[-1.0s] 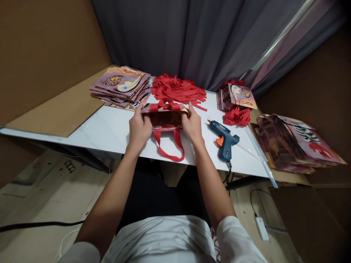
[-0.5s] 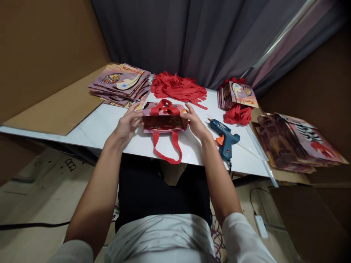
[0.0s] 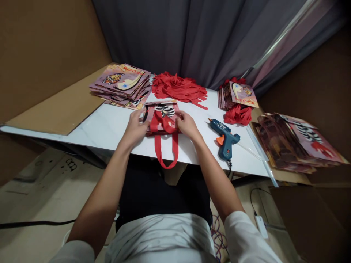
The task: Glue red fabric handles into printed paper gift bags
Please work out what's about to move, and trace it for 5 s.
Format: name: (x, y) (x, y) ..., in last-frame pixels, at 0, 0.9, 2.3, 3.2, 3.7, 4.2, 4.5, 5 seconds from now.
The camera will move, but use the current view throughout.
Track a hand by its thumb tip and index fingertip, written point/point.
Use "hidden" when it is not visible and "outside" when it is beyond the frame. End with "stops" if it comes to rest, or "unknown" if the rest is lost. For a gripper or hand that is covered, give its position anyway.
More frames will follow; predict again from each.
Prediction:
left hand: (151, 121)/(147, 110) (161, 117)/(166, 116) (163, 119)/(165, 113) (161, 121)/(162, 115) (160, 122)/(160, 113) (155, 119)/(160, 116) (157, 120)/(161, 114) (156, 122)/(161, 114)

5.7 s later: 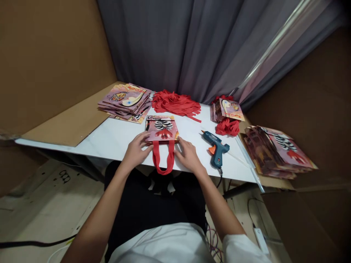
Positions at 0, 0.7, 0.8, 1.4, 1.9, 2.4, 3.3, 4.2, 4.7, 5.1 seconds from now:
printed paper gift bag with red handles: (162, 129) (158, 143) (157, 145) (153, 144) (150, 155) (171, 170) (160, 175) hidden hidden hidden
left hand: (153, 145)/(151, 134) (147, 161)/(148, 155) (146, 161)/(147, 155) (139, 154)/(136, 147) (139, 148)/(132, 139) (138, 166)/(130, 153) (128, 164)/(119, 159) outside outside outside
right hand: (176, 151)/(177, 137) (175, 177)/(165, 173) (173, 176)/(167, 174) (160, 188)/(151, 181) (189, 148)/(186, 144) (169, 111)/(168, 111) (213, 159)/(192, 150) outside/(250, 261) outside outside

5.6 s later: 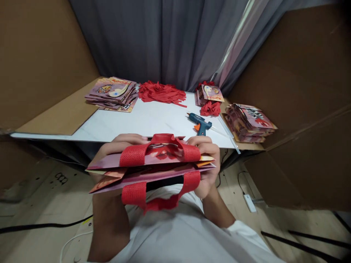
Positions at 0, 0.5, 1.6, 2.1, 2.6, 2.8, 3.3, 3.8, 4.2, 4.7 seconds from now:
printed paper gift bag with red handles: (154, 165) (156, 159) (148, 153) (146, 137) (145, 128) (150, 127) (164, 131) stops
left hand: (127, 165)/(136, 152) (135, 165)/(133, 154) (133, 156)/(129, 153) unknown
right hand: (185, 174)/(194, 155) (194, 163)/(190, 160) (230, 171)/(236, 127) (298, 157)/(258, 115) (305, 206)/(275, 124) (281, 226)/(277, 127) (245, 254)/(253, 127) outside/(222, 138) (207, 181)/(216, 118) (182, 193)/(197, 121)

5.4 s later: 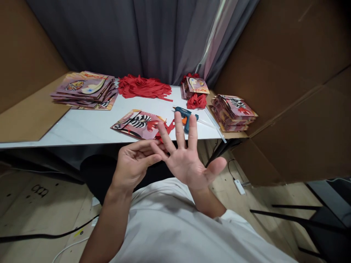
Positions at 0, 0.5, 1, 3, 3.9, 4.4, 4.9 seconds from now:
printed paper gift bag with red handles: (138, 125) (138, 125) (139, 127) (134, 155) (142, 162) (146, 163) (150, 161)
left hand: (166, 156)/(158, 143) (163, 145)/(157, 143) (144, 146)/(152, 136) (110, 163)/(127, 157) (140, 154)/(133, 160) (146, 151)/(141, 160) (149, 152)/(146, 158)
right hand: (201, 162)/(195, 110) (169, 153)/(183, 109) (171, 140)/(172, 127) (167, 165)/(164, 154) (166, 151)/(166, 151) (164, 146)/(168, 152) (161, 150)/(166, 154)

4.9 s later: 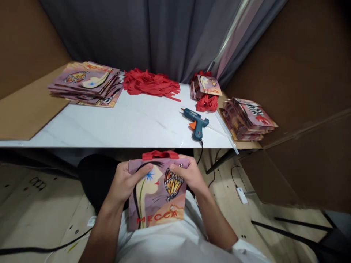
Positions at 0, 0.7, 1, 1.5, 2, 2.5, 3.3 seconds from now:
printed paper gift bag with red handles: (158, 193) (161, 163) (165, 144) (192, 95) (209, 83) (207, 82) (210, 85)
printed paper gift bag without handles: (84, 77) (84, 77) (84, 77) (84, 77) (84, 77) (84, 77) (93, 82)
left hand: (154, 165)/(150, 170) (146, 147)/(145, 148) (159, 139)/(156, 137) (160, 121)/(157, 121) (160, 130)/(160, 132) (162, 132)/(166, 131) (131, 126)/(134, 123)
right hand: (168, 164)/(173, 167) (173, 162)/(177, 169) (181, 150)/(182, 151) (205, 101)/(206, 102) (216, 85)/(218, 87) (206, 83)/(206, 83) (105, 98)/(100, 94)

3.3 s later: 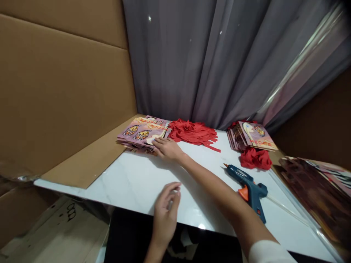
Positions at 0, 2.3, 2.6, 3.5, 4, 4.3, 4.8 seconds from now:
printed paper gift bag without handles: (150, 134) (188, 175) (187, 175) (186, 177) (185, 179) (189, 185) (186, 179)
left hand: (176, 188)/(179, 184) (187, 181)/(179, 167) (190, 184)/(186, 171) unknown
right hand: (155, 149)/(152, 143) (189, 179)/(190, 164) unknown

